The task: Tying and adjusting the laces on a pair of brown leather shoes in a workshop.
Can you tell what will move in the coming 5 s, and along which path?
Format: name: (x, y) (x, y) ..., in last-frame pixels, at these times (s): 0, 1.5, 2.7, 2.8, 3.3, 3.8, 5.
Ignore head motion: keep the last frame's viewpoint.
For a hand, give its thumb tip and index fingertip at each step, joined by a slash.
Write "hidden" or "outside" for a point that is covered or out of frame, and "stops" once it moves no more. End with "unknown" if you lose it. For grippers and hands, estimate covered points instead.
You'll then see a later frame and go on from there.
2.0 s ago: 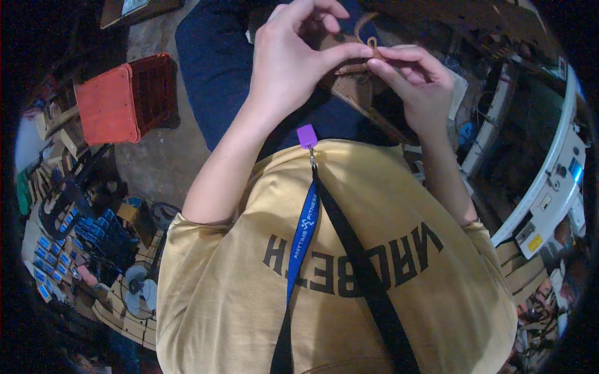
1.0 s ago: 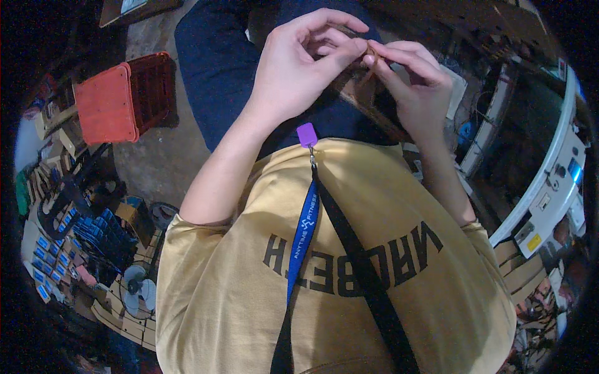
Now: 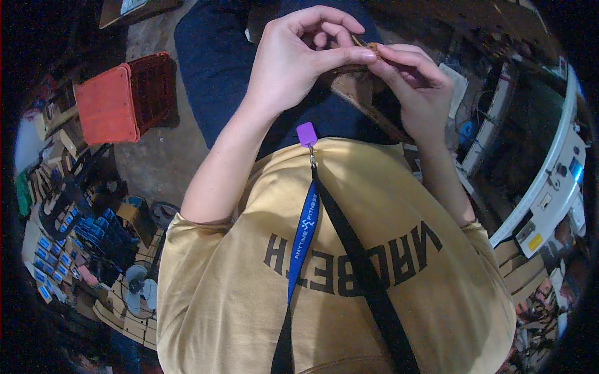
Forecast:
left hand: (367, 48)/(359, 32) (365, 44)/(370, 24) (368, 47)/(371, 38) (368, 44)/(371, 35) (365, 35)/(362, 23) (367, 31)/(365, 31) (380, 54)/(380, 47)
right hand: (375, 67)/(377, 48) (376, 57)/(374, 41) (383, 51)/(381, 38) (383, 50)/(382, 36) (379, 46)/(381, 28) (383, 49)/(380, 34) (399, 59)/(394, 50)

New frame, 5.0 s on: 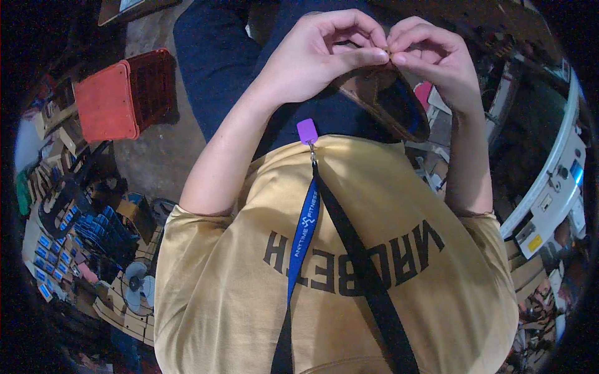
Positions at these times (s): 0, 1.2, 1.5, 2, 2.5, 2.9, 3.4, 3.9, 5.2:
left hand: (380, 52)/(380, 45) (369, 42)/(371, 35) (371, 36)/(371, 31) (368, 41)/(371, 36) (372, 42)/(373, 34) (371, 49)/(365, 37) (363, 43)/(364, 34) (366, 45)/(367, 34) (364, 56)/(375, 40)
right hand: (400, 57)/(395, 48) (388, 43)/(385, 30) (395, 36)/(390, 25) (390, 46)/(383, 37) (390, 42)/(385, 35) (385, 45)/(381, 36) (390, 45)/(388, 40) (389, 49)/(385, 44) (367, 60)/(386, 48)

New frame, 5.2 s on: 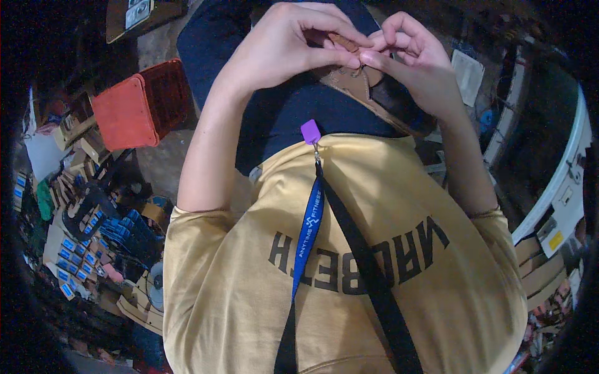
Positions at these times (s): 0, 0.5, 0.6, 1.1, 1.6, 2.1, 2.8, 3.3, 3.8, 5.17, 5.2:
brown leather boat shoe: (361, 80) (359, 78) (359, 78) (358, 65) (360, 68) (386, 114) (386, 114) (386, 114) (356, 70) stops
left hand: (360, 53)/(369, 35) (352, 55)/(355, 45) (352, 54)/(355, 43) (335, 57)/(319, 32) (329, 68)/(330, 56) (278, 35)/(274, 19) (268, 40)/(272, 36) (265, 27)/(274, 27) (284, 24)/(286, 26) (277, 30)/(283, 33) (282, 30)/(287, 34)
right hand: (367, 56)/(384, 42) (367, 62)/(384, 46) (368, 63)/(381, 46) (402, 42)/(402, 20) (358, 79)/(355, 35) (257, 58)/outside unknown

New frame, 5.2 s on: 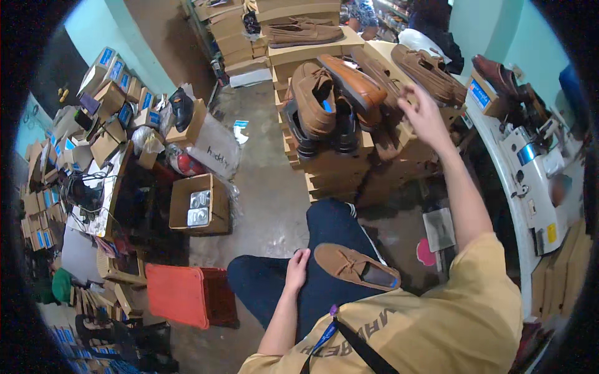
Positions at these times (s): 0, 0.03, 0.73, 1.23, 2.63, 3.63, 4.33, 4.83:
brown leather boat shoe: (355, 266) (355, 266) (355, 266) (355, 266) (424, 86) (375, 71) hidden hidden
brown leather boat shoe: (380, 76) (380, 76) (374, 53) (392, 40) (260, 239) (265, 243) (349, 240) (349, 241)
left hand: (305, 250)/(308, 252) (308, 249)/(311, 252) (314, 248)/(316, 249) (311, 250)/(313, 251) (264, 240)/(262, 233) (268, 240)/(270, 236) (348, 256)/(330, 261) (340, 244)/(340, 246)
right hand: (400, 101)/(402, 89) (400, 93)/(403, 81) (382, 63)/(392, 60) (413, 77)/(414, 59) (444, 108)/(439, 98) (394, 69)/(399, 55) (362, 258)/(364, 228) (367, 239)/(371, 233)

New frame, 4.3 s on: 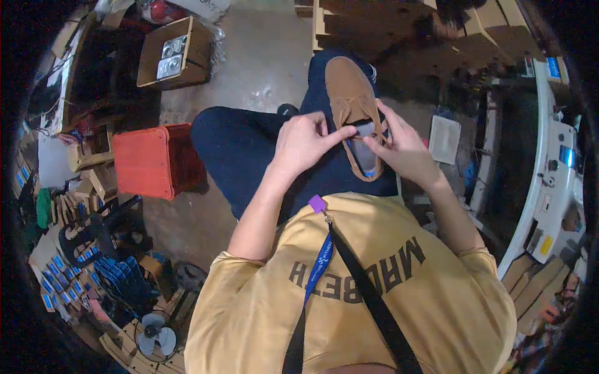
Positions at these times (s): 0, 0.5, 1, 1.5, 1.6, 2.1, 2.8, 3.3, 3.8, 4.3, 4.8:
brown leather boat shoe: (356, 112) (357, 114) (345, 114) (346, 113) (339, 113) (338, 113) (359, 123) stops
left hand: (348, 132)/(322, 132) (343, 114)/(342, 116) (322, 136)/(323, 91) (212, 119)/(215, 109) (211, 114)/(209, 101) (333, 120)/(328, 97) (348, 116)/(343, 106) (360, 123)/(356, 104) (360, 122)/(356, 102) (361, 122)/(357, 103) (350, 140)/(340, 125)
right hand: (366, 141)/(378, 103) (381, 119)/(388, 114) (422, 106)/(416, 87) (455, 104)/(454, 104) (438, 112)/(443, 112) (356, 135)/(375, 85) (381, 124)/(374, 100) (382, 122)/(377, 110) (388, 114)/(372, 102) (372, 109)/(378, 110) (383, 120)/(381, 98)

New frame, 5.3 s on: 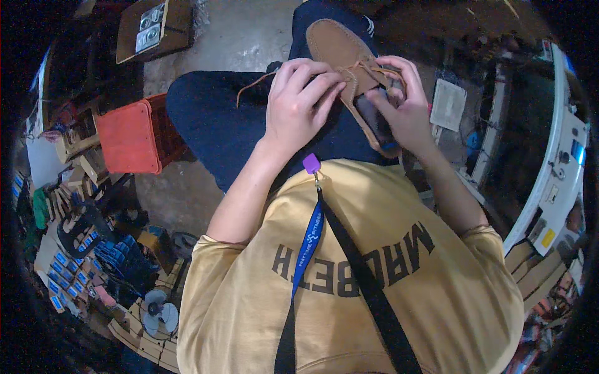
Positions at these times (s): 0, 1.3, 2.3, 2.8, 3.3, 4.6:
left hand: (338, 86)/(335, 76) (326, 87)/(315, 92) (294, 114)/(237, 15) (341, 77)/(346, 62) (330, 87)/(335, 66) (328, 83)/(326, 75)
right hand: (368, 91)/(378, 60) (379, 82)/(380, 58) (366, 45)/(361, 43) (370, 42)/(356, 34) (383, 88)/(376, 60) (386, 82)/(390, 72)

